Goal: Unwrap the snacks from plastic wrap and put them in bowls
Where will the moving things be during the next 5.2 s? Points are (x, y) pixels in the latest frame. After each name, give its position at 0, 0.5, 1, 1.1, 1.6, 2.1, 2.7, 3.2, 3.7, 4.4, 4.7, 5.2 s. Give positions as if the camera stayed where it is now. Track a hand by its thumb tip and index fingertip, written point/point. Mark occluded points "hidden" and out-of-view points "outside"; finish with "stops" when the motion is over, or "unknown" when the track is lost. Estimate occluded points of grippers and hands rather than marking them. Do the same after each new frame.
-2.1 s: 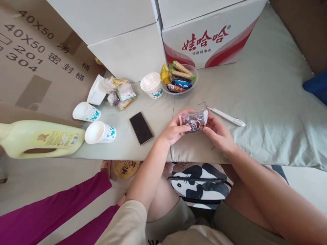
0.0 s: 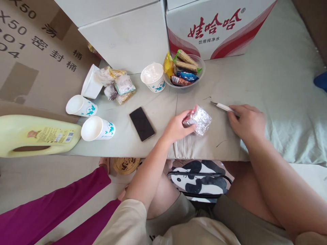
red-edged packet of dark snack: (199, 120) (192, 117) (194, 121) (193, 121) (195, 122) (195, 117) (193, 123) (191, 124) (196, 125) (212, 115) (244, 80) (190, 65)
clear plastic wrap sheet: (199, 120) (192, 115) (193, 118) (192, 118) (195, 121) (201, 115) (191, 128) (192, 138) (188, 135) (191, 135) (198, 130) (195, 130)
left hand: (195, 124)/(192, 110) (194, 122)/(192, 117) (185, 112)/(182, 112) (184, 114)/(182, 110) (190, 115)/(185, 116) (174, 115)/(174, 108) (177, 136)/(177, 135) (186, 128)/(187, 119) (180, 114)/(181, 117) (180, 111)/(178, 113) (174, 110)/(174, 113) (176, 112)/(176, 114)
right hand: (229, 111)/(227, 108) (204, 125)/(200, 115) (209, 124)/(202, 116) (208, 123)/(202, 118) (209, 119)/(203, 118) (230, 113)/(227, 104) (219, 136)/(213, 135) (203, 133)/(198, 128) (201, 131)/(193, 118) (209, 124)/(206, 109) (233, 95)/(239, 69) (184, 74)/(180, 64)

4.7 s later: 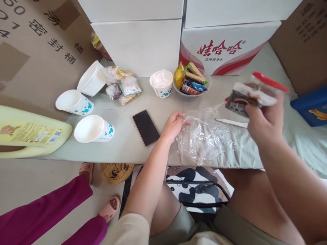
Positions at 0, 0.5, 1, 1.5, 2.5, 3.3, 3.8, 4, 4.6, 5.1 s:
red-edged packet of dark snack: (254, 95) (198, 77) (200, 80) stops
clear plastic wrap sheet: (206, 136) (205, 136) (202, 139) (202, 136) (202, 124) (214, 124) (207, 127) (204, 130) (209, 144) (217, 135)
left hand: (183, 116)/(184, 118) (185, 118)/(186, 120) (187, 117)/(187, 121) (184, 119)/(184, 113) (187, 129)/(189, 131) (188, 120)/(182, 119) (177, 119)/(175, 121) (176, 125)/(174, 124) (182, 130)/(189, 121) (185, 110)/(189, 107)
right hand: (243, 106)/(250, 86) (192, 84)/(189, 75) (215, 117)/(210, 117) (216, 142)/(209, 137) (218, 146)/(213, 141) (245, 118)/(245, 124) (237, 122)/(234, 125) (235, 124)/(233, 125) (226, 144)/(223, 127) (217, 130)/(219, 132)

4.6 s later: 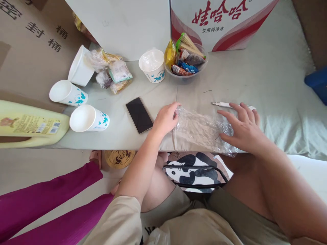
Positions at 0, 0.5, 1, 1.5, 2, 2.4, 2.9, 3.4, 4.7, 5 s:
clear plastic wrap sheet: (203, 130) (209, 120) (195, 114) (194, 115) (198, 126) (203, 128) (199, 120) (203, 113) (205, 112) (198, 116)
left hand: (175, 116)/(182, 107) (171, 93)/(179, 90) (183, 106)/(185, 105) (183, 106)/(184, 104) (190, 110)/(190, 103) (187, 114)/(187, 115) (189, 113)/(183, 94) (191, 106)/(190, 107) (206, 114)/(203, 114) (201, 117)/(195, 117)
right hand: (220, 130)/(218, 112) (209, 115)/(212, 117) (206, 113)/(214, 114) (208, 110)/(210, 114) (203, 117)/(201, 108) (209, 120)/(212, 121) (210, 114)/(214, 96) (209, 112)/(210, 113) (207, 114)/(211, 112) (205, 117)/(208, 115)

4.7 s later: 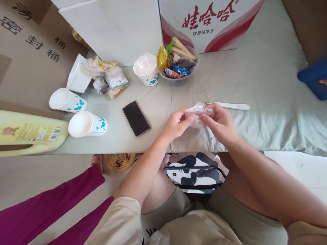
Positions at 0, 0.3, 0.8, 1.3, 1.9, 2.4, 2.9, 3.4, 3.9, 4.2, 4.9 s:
clear plastic wrap sheet: (198, 113) (192, 118) (136, 60) (148, 59) hidden hidden hidden hidden hidden hidden hidden
clear plastic bowl of snacks: (178, 63) (178, 63) (178, 63) (178, 63) (178, 63) (178, 63) (178, 63) (183, 67) (233, 61) (283, 56) (280, 26)
leaf-print paper cup holding plastic wrap: (147, 70) (147, 70) (147, 70) (150, 65) (149, 62) (149, 60) (146, 69) stops
left hand: (198, 115)/(197, 115) (194, 119)/(189, 118) (138, 63)/(136, 59) (148, 65)/(147, 65) unknown
right hand: (199, 116)/(204, 113) (198, 119)/(201, 116) (195, 120)/(195, 122) (195, 121)/(195, 124) (195, 120)/(195, 123) (193, 121)/(193, 124) (196, 113)/(195, 116) (202, 108)/(200, 108) (232, 94)/(234, 91) (247, 90)/(247, 84) (253, 62)/(259, 54)

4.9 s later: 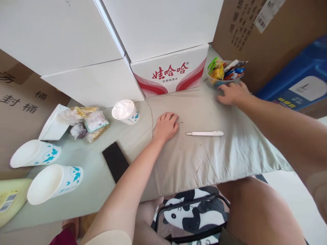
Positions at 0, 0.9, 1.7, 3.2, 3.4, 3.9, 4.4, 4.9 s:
clear plastic bowl of snacks: (225, 73) (215, 55) (215, 55) (215, 55) (215, 55) (215, 55) hidden hidden
leaf-print paper cup holding plastic wrap: (126, 112) (125, 113) (235, 108) (217, 71) (216, 69) (212, 71) stops
white rectangular bowl: (54, 123) (54, 123) (54, 123) (54, 123) (54, 123) (54, 123) (54, 123) (55, 131)
left hand: (176, 123)/(178, 118) (133, 121)/(131, 114) (192, 133)/(198, 124) (172, 141)/(177, 138) (171, 140)/(176, 137) (167, 140)/(172, 137) (128, 143)/(126, 140) unknown
right hand: (216, 96)/(219, 90) (184, 156)/(179, 148) (218, 130)/(217, 118) (207, 86)/(211, 77) (207, 83)/(211, 75) (204, 91)/(205, 84) (142, 126)/(137, 127) (55, 140)/(56, 137)

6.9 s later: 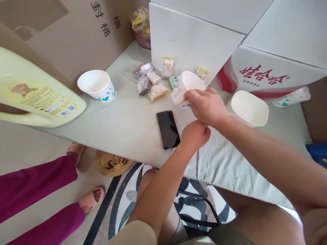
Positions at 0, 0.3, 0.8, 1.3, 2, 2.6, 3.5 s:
white craft knife: (247, 147) (247, 147) (247, 147) (247, 147) (251, 147) (234, 141) (266, 148)
empty leaf-print paper cup: (188, 88) (195, 104) (198, 103) stops
yellow snack in plastic wrap: (201, 73) (201, 73) (201, 79) (214, 95) (240, 127) (252, 131) (248, 144)
right hand: (192, 101)/(184, 101) (197, 108)/(196, 103) (201, 86)/(203, 78) unknown

